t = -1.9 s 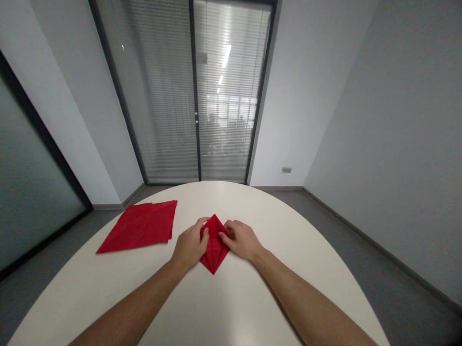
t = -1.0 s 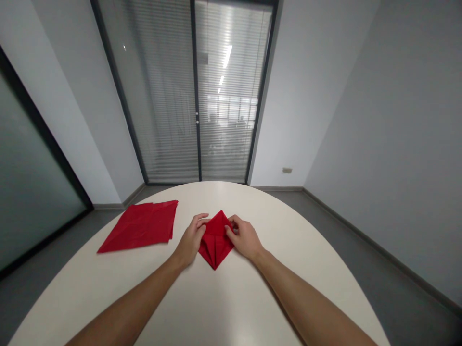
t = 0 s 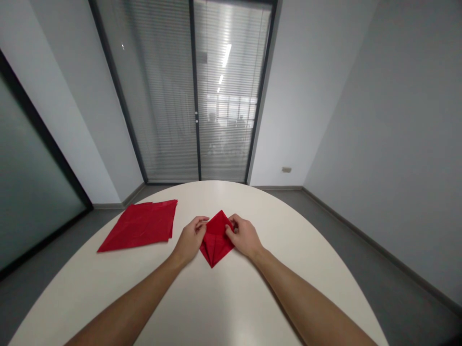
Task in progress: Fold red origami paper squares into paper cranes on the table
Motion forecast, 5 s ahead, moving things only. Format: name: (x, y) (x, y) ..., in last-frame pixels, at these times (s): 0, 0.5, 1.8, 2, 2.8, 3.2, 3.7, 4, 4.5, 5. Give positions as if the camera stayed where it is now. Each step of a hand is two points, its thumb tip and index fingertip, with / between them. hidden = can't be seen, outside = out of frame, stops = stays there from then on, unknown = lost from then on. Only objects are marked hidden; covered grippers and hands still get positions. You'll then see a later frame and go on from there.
partly folded red origami paper: (216, 239) (213, 245) (220, 244) (223, 248) (224, 251) (221, 244) (220, 242) (218, 241) (215, 247) (213, 247)
left hand: (207, 224)/(211, 220) (210, 225)/(212, 220) (213, 230)/(215, 230) (215, 232)/(218, 232) (215, 233)/(215, 233) (212, 231)/(212, 232) (210, 235)/(211, 223) (209, 230)/(207, 232) (209, 225)/(206, 230) (204, 218)/(203, 224)
right hand: (229, 227)/(228, 227) (223, 234)/(221, 232) (224, 224)/(224, 218) (226, 219)/(222, 215) (221, 224)/(222, 222) (223, 222)/(223, 219) (220, 237)/(221, 215) (224, 231)/(223, 219) (222, 239)/(217, 228) (216, 244)/(219, 239)

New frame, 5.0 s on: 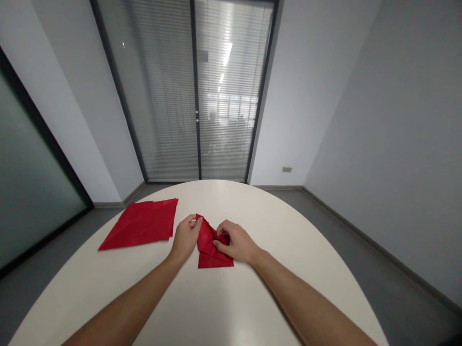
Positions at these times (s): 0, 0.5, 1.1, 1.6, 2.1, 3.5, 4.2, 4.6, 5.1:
partly folded red origami paper: (212, 246) (212, 246) (211, 245) (218, 235) (217, 233) (214, 223) (218, 225) (216, 220) (224, 231)
left hand: (204, 218)/(203, 223) (199, 212)/(199, 214) (200, 214)/(197, 212) (214, 235)/(219, 228) (216, 236)/(218, 234) (210, 234)/(213, 237) (207, 230)/(211, 229) (203, 220)/(204, 217) (210, 230)/(211, 219)
right hand: (216, 243)/(218, 238) (217, 249)/(218, 238) (216, 250)/(218, 242) (223, 231)/(220, 231) (225, 231)/(218, 227) (224, 236)/(217, 228) (229, 229)/(222, 225) (228, 221)/(230, 223) (235, 214)/(236, 211)

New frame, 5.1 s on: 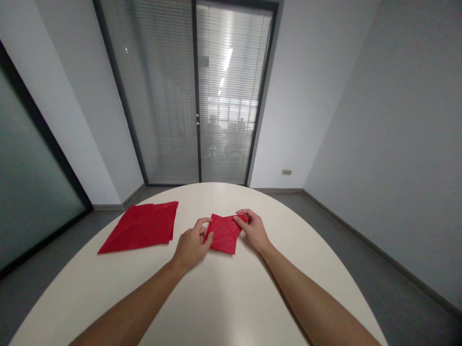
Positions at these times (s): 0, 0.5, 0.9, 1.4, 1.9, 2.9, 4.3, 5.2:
partly folded red origami paper: (224, 234) (225, 240) (225, 239) (222, 237) (220, 234) (217, 228) (216, 229) (209, 229)
left hand: (210, 232)/(211, 222) (211, 241)/(221, 236) (216, 245)/(223, 241) (217, 247)/(221, 240) (217, 246)/(218, 241) (211, 238)/(212, 240) (210, 249)/(221, 244) (213, 248)/(221, 236)
right hand: (234, 217)/(235, 214) (235, 224)/(233, 219) (234, 224)/(230, 223) (229, 230)/(224, 231) (229, 232)/(222, 232) (222, 237)/(223, 238) (217, 249)/(218, 226) (224, 237)/(215, 227)

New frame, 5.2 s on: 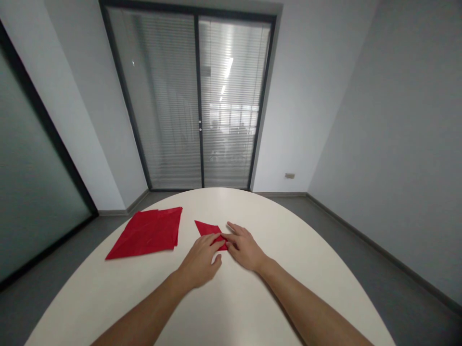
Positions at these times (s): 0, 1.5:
left hand: (219, 255)/(227, 243) (210, 243)/(220, 234)

